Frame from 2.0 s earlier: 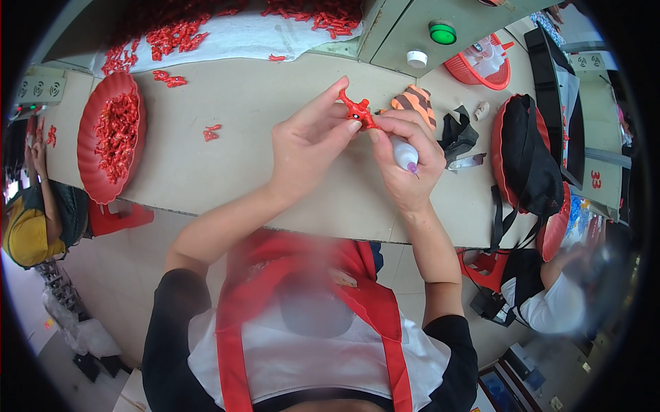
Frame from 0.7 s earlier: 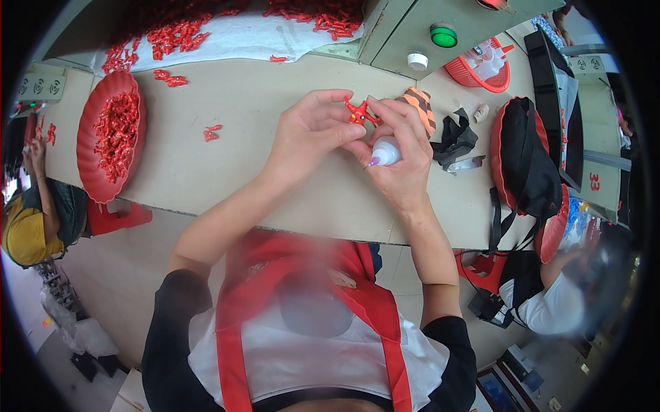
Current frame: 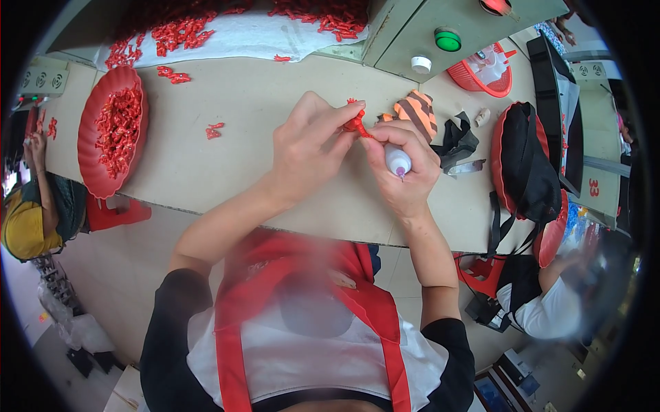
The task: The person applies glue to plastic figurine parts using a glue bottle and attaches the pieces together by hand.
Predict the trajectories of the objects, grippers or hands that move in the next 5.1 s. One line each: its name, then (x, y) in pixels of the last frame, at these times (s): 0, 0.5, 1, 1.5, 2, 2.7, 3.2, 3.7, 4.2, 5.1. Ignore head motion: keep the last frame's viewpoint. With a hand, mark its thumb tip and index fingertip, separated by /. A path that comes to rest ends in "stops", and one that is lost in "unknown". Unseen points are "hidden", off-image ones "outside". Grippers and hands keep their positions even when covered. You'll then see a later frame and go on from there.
white glue bottle with purple nozzle: (397, 160) (397, 153) (396, 144) (397, 141) (399, 143) (398, 140) (369, 135) (364, 129) (362, 131) (367, 136)
red plastic figurine: (357, 124) (355, 124) (353, 119) (355, 119) (356, 121) (354, 118) (334, 115) stops
left hand: (347, 130)/(360, 106) (345, 129)/(359, 107) (348, 129)/(359, 104) (347, 128)/(358, 104) (348, 129)/(359, 108) (345, 125)/(355, 105) (319, 124)/(334, 101) (322, 124)/(338, 98) (321, 121)/(333, 98) (323, 125)/(339, 98)
right hand: (365, 140)/(377, 133) (363, 139)/(371, 129) (363, 133)/(368, 129) (362, 136)/(367, 127) (364, 137)/(368, 128) (360, 134)/(365, 126) (345, 135)/(347, 133) (345, 129)/(346, 126) (342, 131)/(343, 128) (344, 132)/(348, 131)

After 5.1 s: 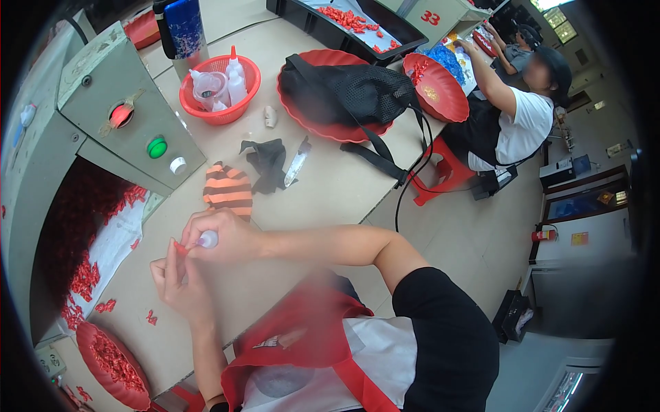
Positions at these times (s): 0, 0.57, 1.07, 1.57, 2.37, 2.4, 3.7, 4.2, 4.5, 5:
white glue bottle with purple nozzle: (208, 239) (208, 239) (204, 238) (213, 253) (201, 253) (201, 253) (241, 216) (220, 228) (227, 234) (232, 236)
red plastic figurine: (180, 249) (180, 251) (177, 248) (186, 255) (186, 246) (183, 248) (210, 234) (193, 235) (200, 233) (204, 236)
left hand: (188, 258)/(173, 238) (188, 258)/(172, 238) (183, 258)/(168, 240) (191, 262)/(176, 247) (198, 261)/(173, 250) (192, 252)/(168, 246) (209, 242)/(195, 225) (184, 245)/(181, 227) (194, 244)/(196, 231) (188, 239)/(198, 235)
right hand: (194, 253)/(195, 250) (194, 253)/(195, 250) (192, 252)/(192, 246) (206, 263)/(208, 254) (200, 260)/(202, 251) (201, 259)/(203, 250) (223, 234)/(220, 226) (206, 251)/(185, 217) (212, 251)/(187, 220) (216, 250)/(191, 223)

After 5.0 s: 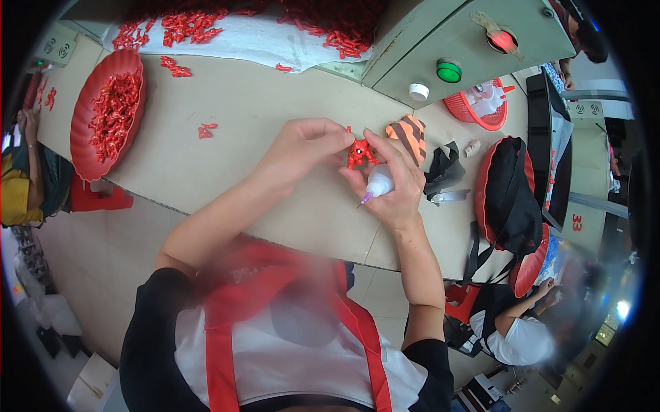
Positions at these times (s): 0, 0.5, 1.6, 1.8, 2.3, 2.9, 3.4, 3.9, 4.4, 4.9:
white glue bottle with purple nozzle: (379, 182) (398, 182) (402, 184) (403, 173) (406, 165) (401, 167) (416, 166) (406, 167) (413, 161) (413, 160)
red plastic figurine: (360, 151) (358, 144) (361, 154) (354, 152) (353, 162) (350, 164) (367, 158) (354, 145) (134, 78) (106, 71)
left hand: (349, 136)/(354, 142) (349, 147)/(356, 134) (345, 148)/(362, 129) (343, 144)/(355, 128) (346, 153)/(355, 140) (343, 157)/(351, 146) (359, 161)/(370, 145) (350, 150)/(355, 141) (143, 79)/(135, 73) (110, 69)/(101, 63)
right hand: (346, 169)/(370, 132) (361, 169)/(379, 143) (376, 162)/(384, 151) (368, 162)/(373, 149) (369, 165)/(370, 157) (366, 168)/(367, 164) (391, 156)/(386, 154) (370, 159)/(369, 149) (380, 152)/(380, 145) (381, 153)/(380, 145)

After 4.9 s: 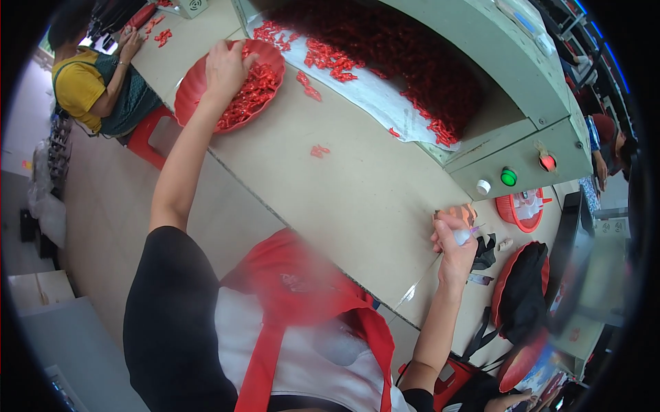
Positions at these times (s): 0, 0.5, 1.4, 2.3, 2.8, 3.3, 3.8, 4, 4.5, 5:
white glue bottle with purple nozzle: (461, 236) (461, 233) (417, 298) (416, 296) stops
red plastic figurine body part: (312, 94) (338, 126) (407, 224) stops
left hand: (250, 52)/(243, 41) (319, 101)/(332, 91) (397, 215)/(413, 202) stops
right hand: (440, 223)/(440, 218) (443, 226)/(456, 213) (403, 286)/(432, 279) (405, 281)/(430, 274) (405, 280)/(433, 274) (405, 281)/(430, 273) stops

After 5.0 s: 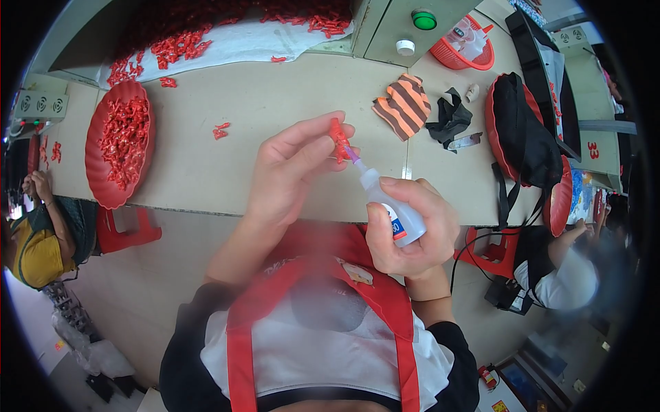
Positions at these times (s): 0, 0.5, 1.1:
white glue bottle with purple nozzle: (395, 211) (395, 205) (387, 186)
red plastic figurine body part: (339, 140) (337, 139) (323, 131)
right hand: (375, 205)/(392, 183) (376, 198)/(394, 179) (365, 181)/(379, 153)

